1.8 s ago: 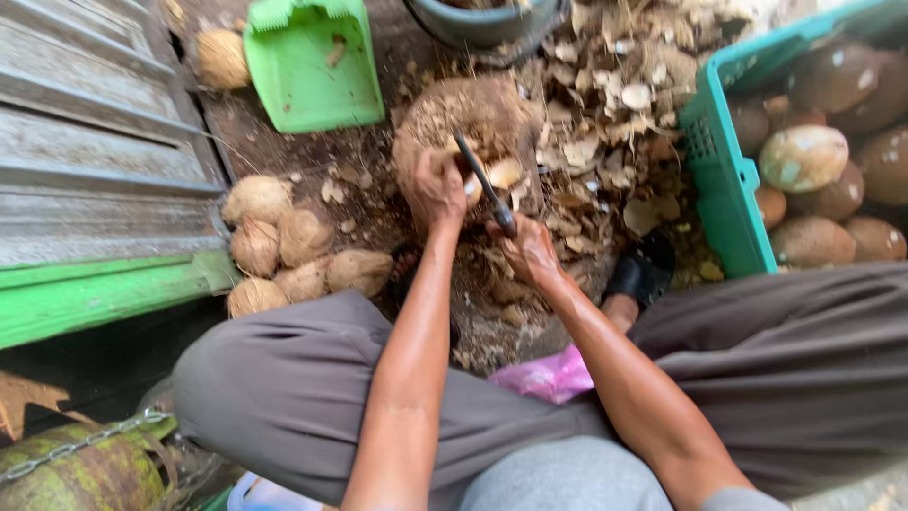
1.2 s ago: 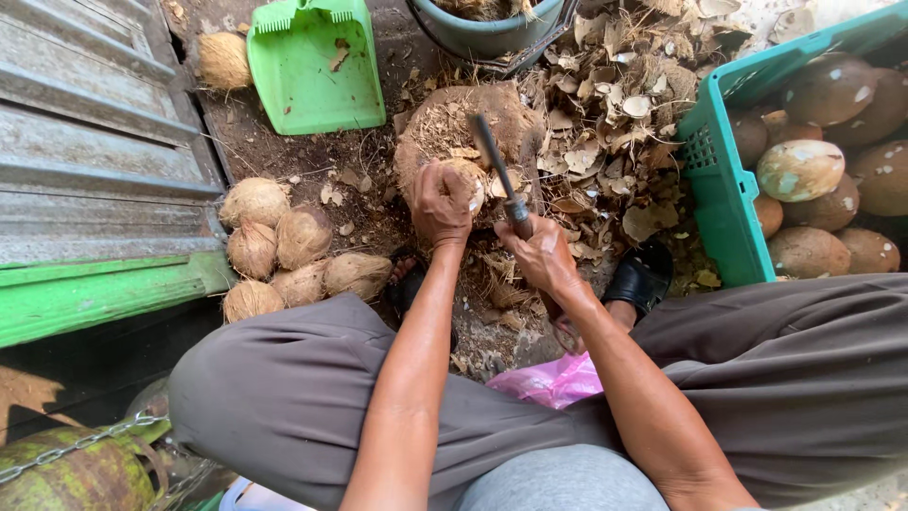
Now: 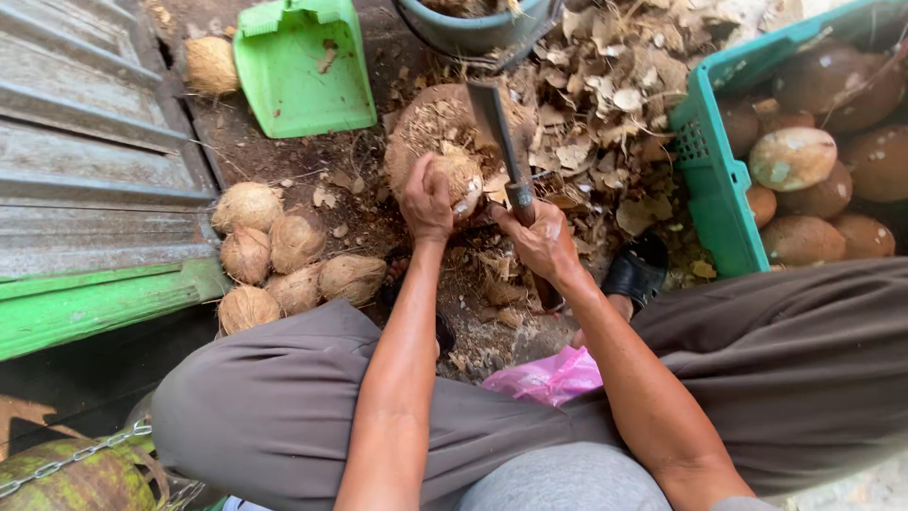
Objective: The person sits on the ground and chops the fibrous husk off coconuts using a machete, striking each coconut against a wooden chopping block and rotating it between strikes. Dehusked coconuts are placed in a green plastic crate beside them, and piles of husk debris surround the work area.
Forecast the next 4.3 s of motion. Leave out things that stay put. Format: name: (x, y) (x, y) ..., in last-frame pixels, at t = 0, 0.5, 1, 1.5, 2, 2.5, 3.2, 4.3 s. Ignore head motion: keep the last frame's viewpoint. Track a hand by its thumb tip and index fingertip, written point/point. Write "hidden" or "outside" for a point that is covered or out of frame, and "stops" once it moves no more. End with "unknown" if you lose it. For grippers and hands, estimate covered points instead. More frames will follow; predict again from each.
machete with a dark blade: (512, 166) (503, 173) (490, 188) (510, 161) (497, 175) (483, 193) (500, 187) (488, 183)
left hand: (433, 165)/(427, 153) (422, 162)/(432, 165) (427, 166)/(432, 169) (420, 162)/(420, 160) (436, 165)/(433, 170) (430, 169)/(431, 173) (444, 162)/(425, 165) (429, 156)/(434, 175)
right hand: (498, 211)/(517, 231) (491, 221)/(507, 242) (491, 229)/(500, 244) (499, 210)/(515, 229) (490, 219)/(505, 240) (487, 221)/(498, 241) (495, 232)/(509, 246) (481, 224)/(498, 246)

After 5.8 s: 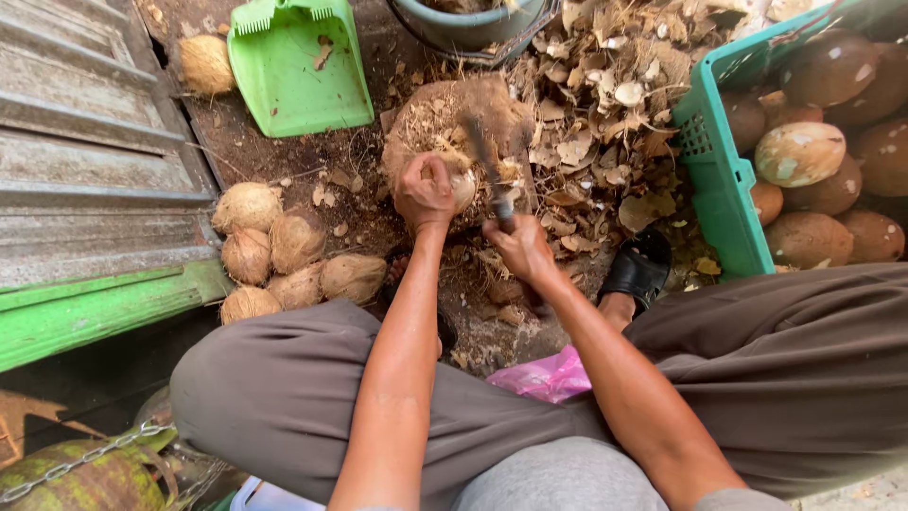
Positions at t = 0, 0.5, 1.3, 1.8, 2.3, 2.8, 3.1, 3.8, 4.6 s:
machete with a dark blade: (494, 179) (522, 158) (491, 184) (499, 175) (508, 168) (500, 174) (494, 197) (491, 187) (506, 174)
right hand: (491, 224)/(506, 234) (508, 212)/(522, 226) (492, 222)/(508, 242) (492, 212)/(506, 232) (490, 215)/(510, 238) (491, 222)/(508, 239) (488, 238)/(499, 249) (488, 226)/(506, 243) (493, 225)/(506, 242)

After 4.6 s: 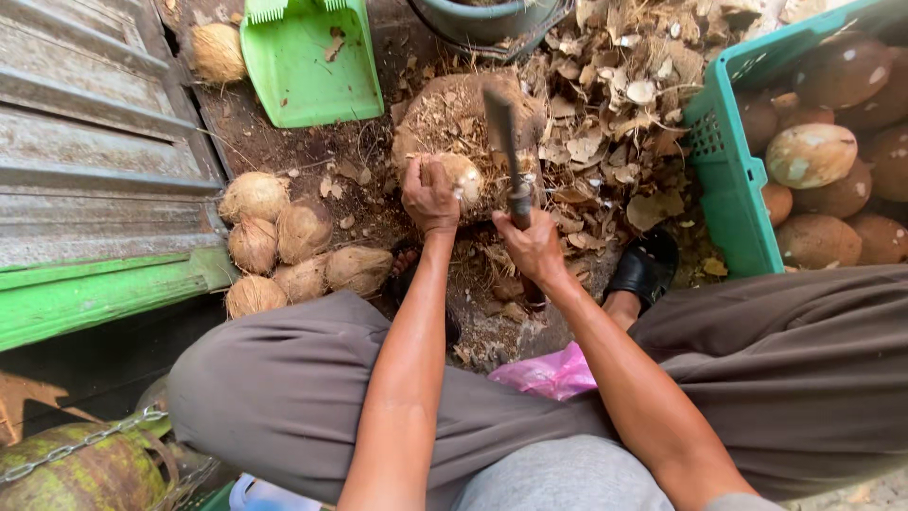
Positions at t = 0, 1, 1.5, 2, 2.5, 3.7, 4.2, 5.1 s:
machete with a dark blade: (514, 172) (501, 178) (503, 194) (520, 151) (524, 154) (514, 189) (490, 191) (498, 193)
left hand: (428, 160)/(433, 165) (434, 155)/(428, 171) (432, 147)/(428, 156) (420, 149)/(428, 166) (439, 143)/(431, 160) (434, 157)/(439, 167) stops
right hand: (499, 222)/(511, 239) (497, 221)/(514, 239) (510, 233)/(522, 241) (512, 203)/(521, 216) (506, 206)/(522, 228) (502, 224)/(514, 237) (492, 224)/(511, 244) (500, 224)/(516, 241)

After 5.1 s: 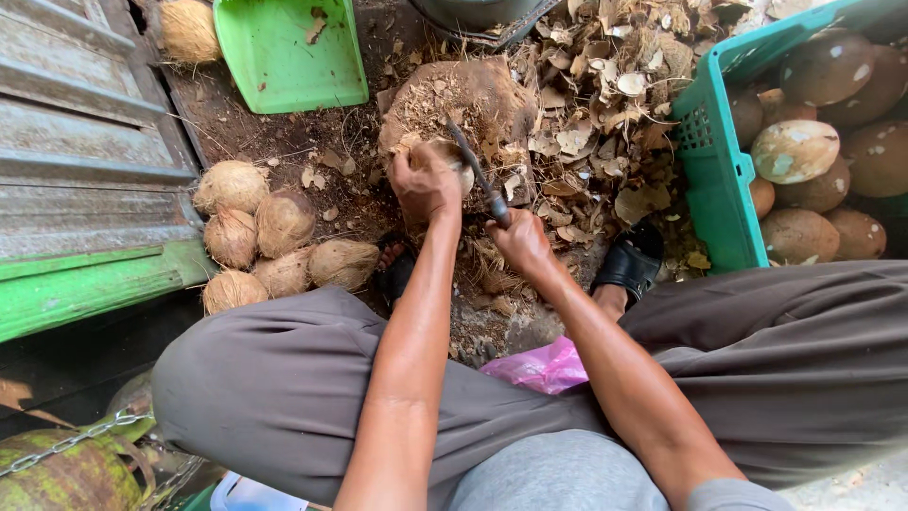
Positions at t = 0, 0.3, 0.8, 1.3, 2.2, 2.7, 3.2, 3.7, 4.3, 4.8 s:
machete with a dark blade: (485, 185) (504, 168) (486, 179) (485, 172) (476, 173) (505, 155) (499, 170) (505, 161) (484, 173) (490, 171)
left hand: (419, 145)/(422, 157) (409, 141)/(415, 155) (415, 134)/(423, 157) (417, 133)/(432, 151) (414, 136)/(422, 159) (419, 136)/(427, 154) (415, 138)/(424, 156) (402, 136)/(415, 157) (415, 139)/(427, 154) (424, 133)/(435, 153)
right hand: (488, 215)/(503, 232) (498, 212)/(507, 217) (486, 211)/(496, 220) (482, 209)/(496, 229) (480, 208)/(490, 222) (485, 200)/(505, 222) (479, 213)/(491, 233) (491, 204)/(501, 214) (487, 211)/(501, 229) (490, 209)/(508, 230)

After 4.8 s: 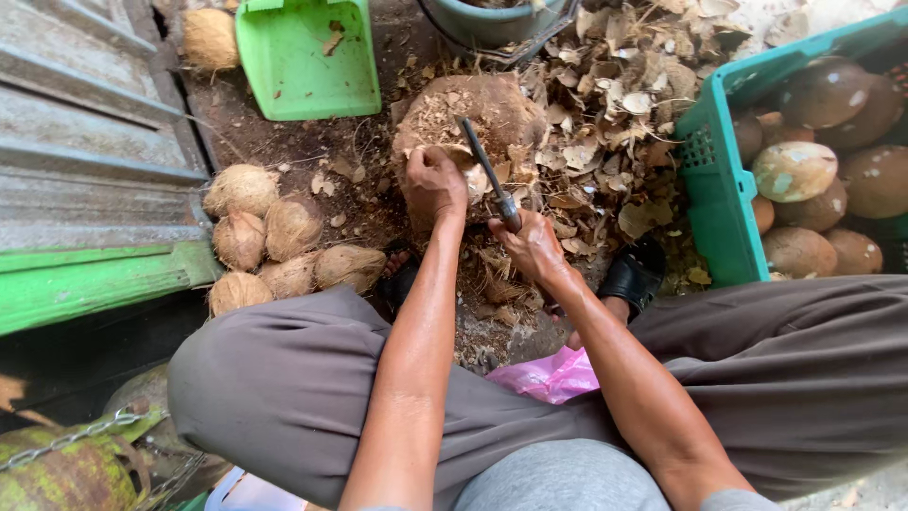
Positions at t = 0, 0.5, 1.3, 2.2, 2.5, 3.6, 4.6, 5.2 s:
machete with a dark blade: (495, 183) (509, 185) (502, 180) (501, 197) (526, 160) (525, 172) (504, 178) (497, 174)
left hand: (432, 144)/(442, 165) (432, 145)/(443, 163) (425, 146)/(438, 167) (430, 146)/(438, 162) (428, 156)/(439, 174) (429, 148)/(438, 165) (433, 150)/(417, 160) (415, 146)/(426, 166)
right hand: (495, 220)/(512, 241) (505, 220)/(511, 228) (499, 218)/(512, 237) (493, 221)/(506, 243) (502, 209)/(516, 233) (498, 214)/(513, 237) (500, 220)/(511, 219) (487, 216)/(500, 233)

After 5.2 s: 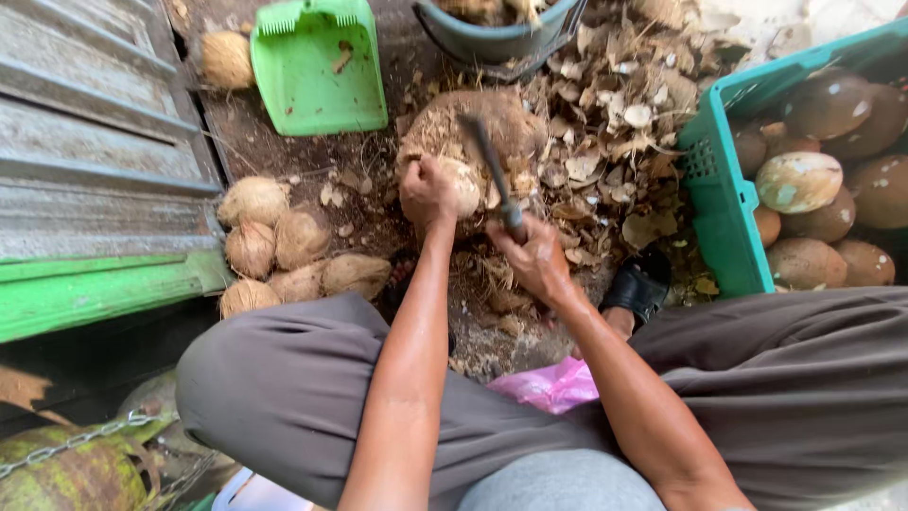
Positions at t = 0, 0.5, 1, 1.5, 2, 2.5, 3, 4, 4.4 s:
machete with a dark blade: (501, 186) (512, 185) (495, 186) (502, 192) (495, 192) (498, 204) (493, 209) (520, 174) (506, 193)
left hand: (423, 159)/(433, 178) (425, 162)/(434, 178) (436, 162)/(443, 181) (448, 158)/(439, 174) (430, 163)/(435, 178) (431, 167)/(434, 175) (432, 168)/(433, 176) (419, 165)/(401, 180) (412, 148)/(425, 177)
right hand: (491, 227)/(504, 244) (492, 222)/(508, 244) (491, 233)/(514, 251) (498, 238)/(512, 253) (490, 233)/(506, 251) (495, 237)/(506, 252) (490, 233)/(501, 252) (504, 220)/(519, 231) (498, 234)/(510, 240)

